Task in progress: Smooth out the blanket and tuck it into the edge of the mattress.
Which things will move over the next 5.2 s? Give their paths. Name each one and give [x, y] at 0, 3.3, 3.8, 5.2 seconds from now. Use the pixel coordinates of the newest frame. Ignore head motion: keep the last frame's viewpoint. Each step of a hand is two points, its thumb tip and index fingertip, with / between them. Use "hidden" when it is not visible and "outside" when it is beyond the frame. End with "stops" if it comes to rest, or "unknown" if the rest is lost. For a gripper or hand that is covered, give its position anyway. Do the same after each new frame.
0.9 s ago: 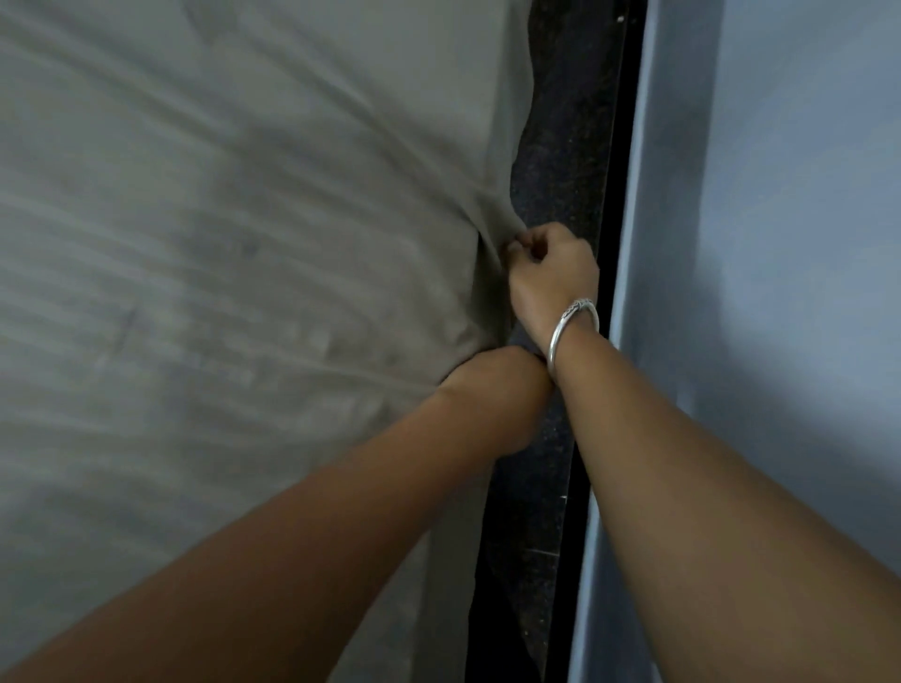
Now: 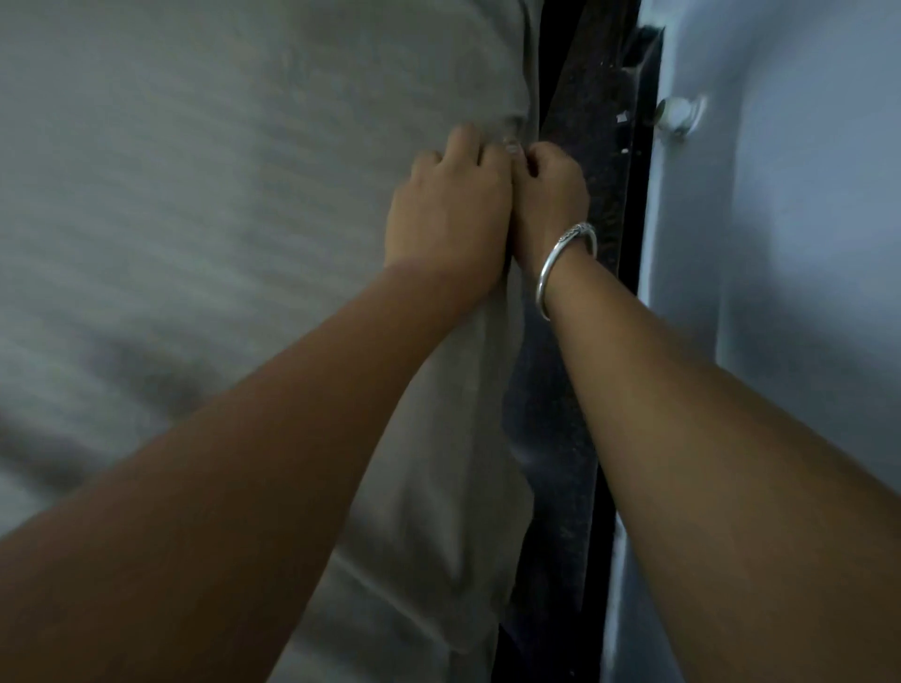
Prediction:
grey bed sheet: [253, 239] [251, 528] [255, 588] outside
left hand: [485, 185]/[482, 155] [513, 644]/[516, 604] outside outside
right hand: [505, 139]/[496, 169] [480, 534]/[475, 545] [513, 529]/[542, 505] outside

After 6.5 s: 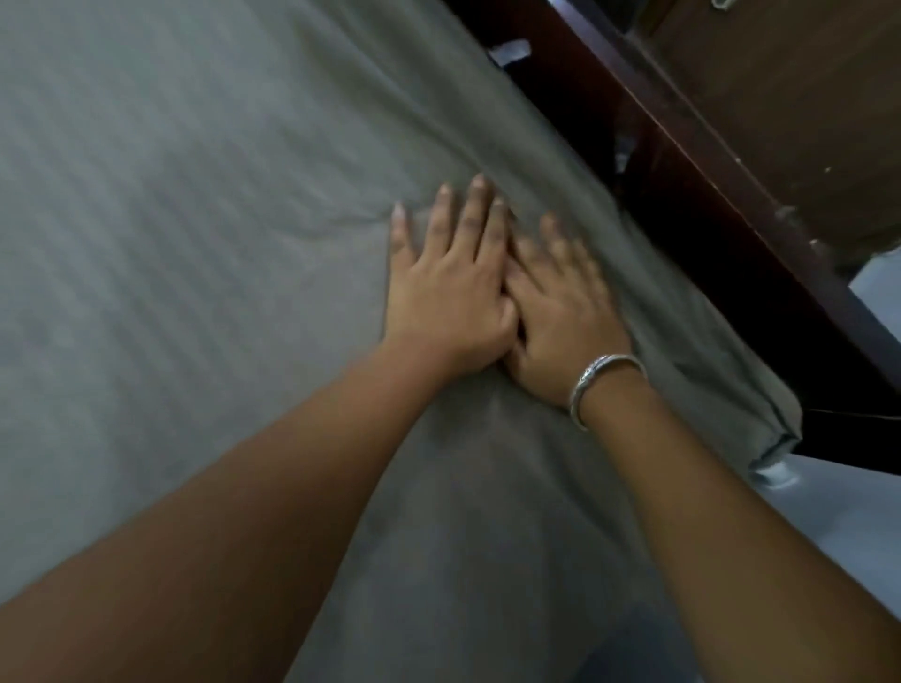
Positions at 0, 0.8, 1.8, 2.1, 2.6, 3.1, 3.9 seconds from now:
grey bed sheet: [310, 296] [321, 272] outside outside outside outside outside
left hand: [507, 288]/[492, 195] [508, 240]/[511, 168] outside outside outside outside outside
right hand: [494, 311]/[490, 245] [501, 293]/[531, 230] outside outside outside outside outside

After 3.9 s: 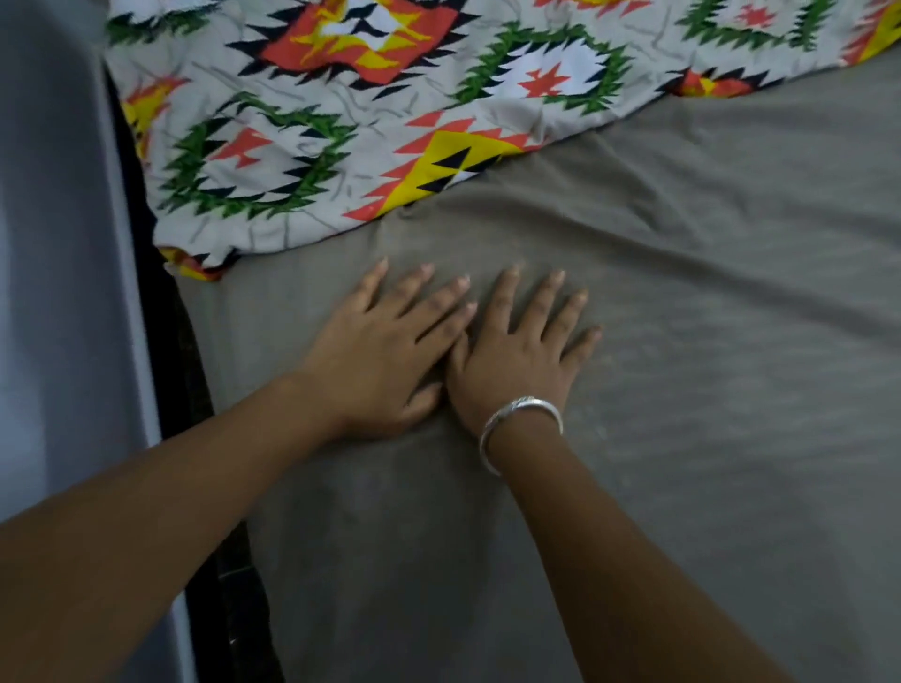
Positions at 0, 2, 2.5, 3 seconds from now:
grey bed sheet: [619, 380] outside outside outside
left hand: [440, 380]/[458, 299] outside outside [251, 615]/[269, 602]

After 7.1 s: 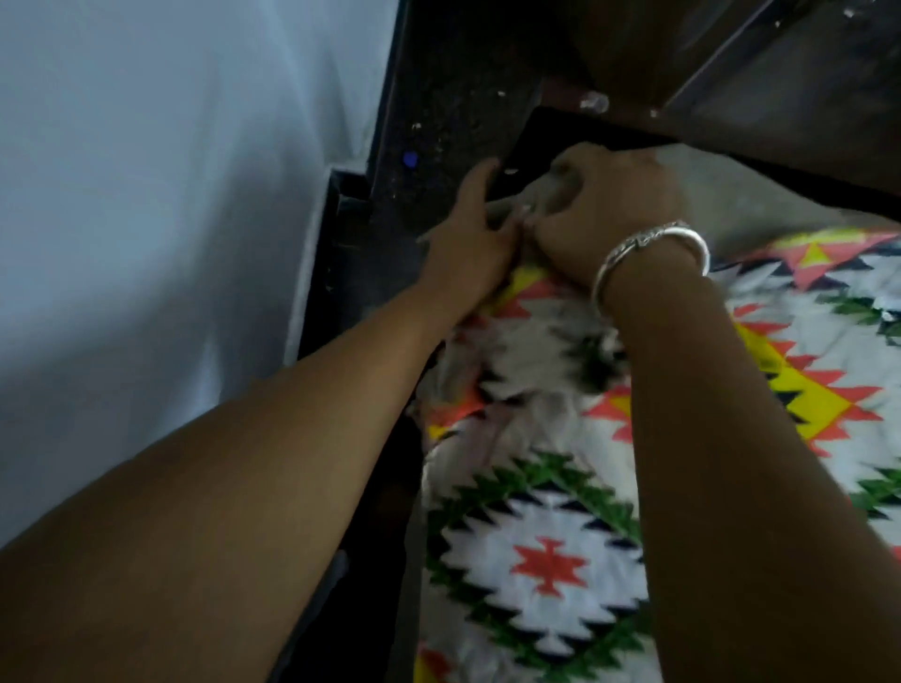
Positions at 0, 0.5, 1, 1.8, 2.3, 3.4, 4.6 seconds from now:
grey bed sheet: [718, 197] [611, 225] [528, 246] [631, 239] outside stops
colorful geometric patterned blanket: [591, 465] [591, 465] [591, 465] [832, 449] outside [795, 557] [723, 667]

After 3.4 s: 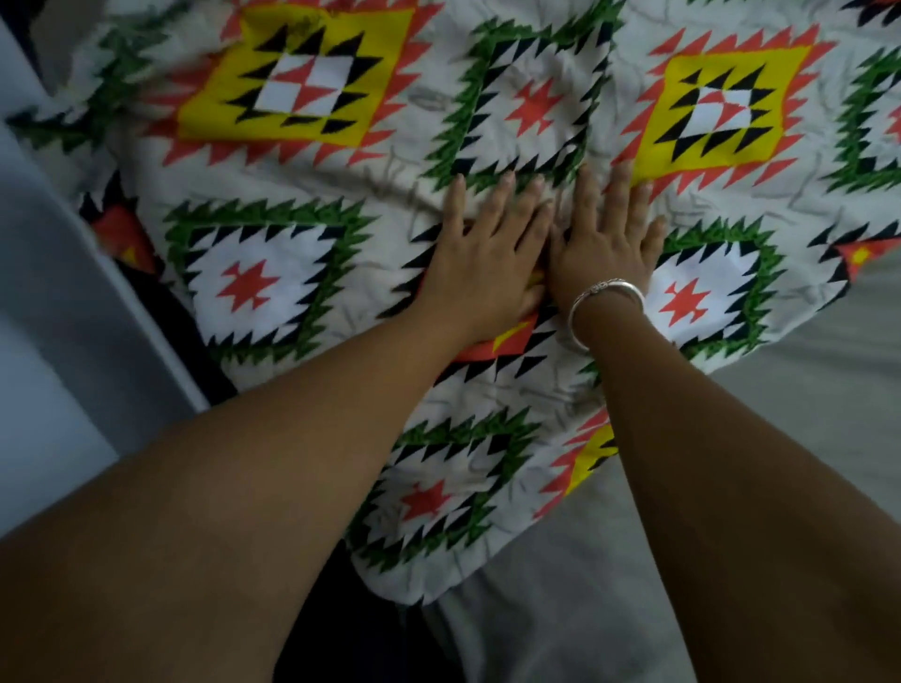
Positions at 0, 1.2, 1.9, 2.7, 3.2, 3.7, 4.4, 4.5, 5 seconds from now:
colorful geometric patterned blanket: [535, 183] [479, 331] [452, 264] [394, 123] [468, 92] [579, 118] [545, 182] [550, 176] [614, 117]
left hand: [545, 278]/[547, 195] [412, 603]/[407, 594] [324, 367]/[282, 292] [190, 88]/[187, 23] [321, 73]/outside [445, 124]/[426, 60] [673, 353]/[677, 267] [702, 380]/[707, 290] [663, 226]/[689, 160]
right hand: [558, 213]/[594, 163] [410, 612]/[440, 593] [303, 338]/[295, 262] [226, 62]/outside [334, 13]/outside [458, 96]/[500, 37] [694, 285]/[720, 252] [721, 298]/[755, 269] [729, 196]/[792, 171]

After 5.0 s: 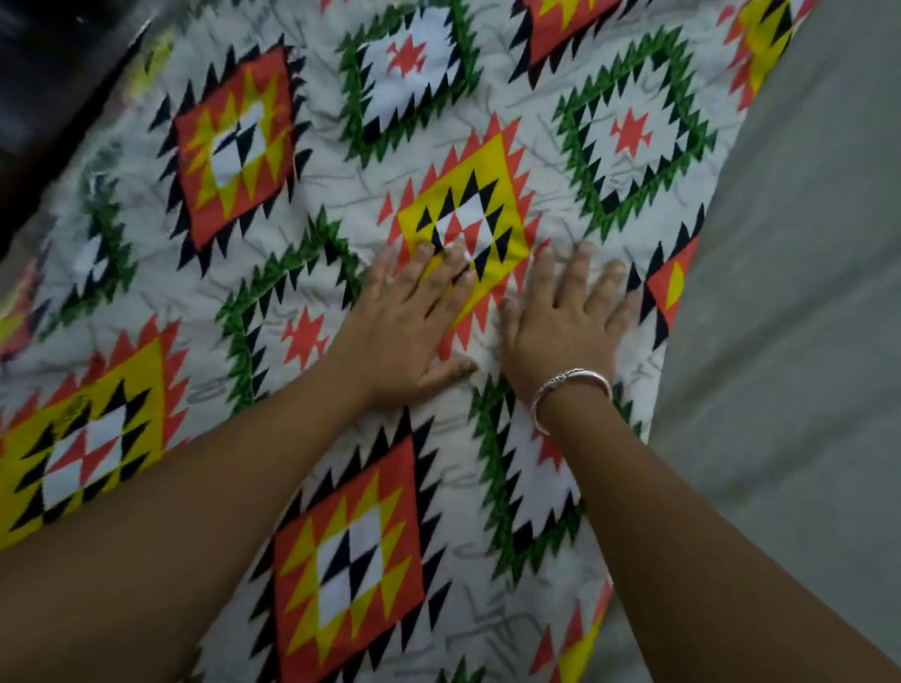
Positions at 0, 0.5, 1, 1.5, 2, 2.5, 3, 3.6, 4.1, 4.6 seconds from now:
colorful geometric patterned blanket: [380, 282] [408, 152] [427, 132] [437, 118] [466, 121] [447, 103] [457, 100] [445, 104] [331, 236] [253, 460]
left hand: [474, 354]/[466, 276] [344, 178]/[364, 110] [366, 85]/[354, 11] [513, 153]/[540, 92] outside outside outside [370, 72]/[368, 30] [248, 303]/[254, 248] [56, 628]/outside
right hand: [513, 293]/[553, 239] [352, 158]/[375, 103] [452, 108]/[504, 74] [586, 107]/[637, 73] [512, 36]/[564, 2] outside outside [399, 65]/[432, 19] [338, 292]/[375, 248] outside/[195, 665]

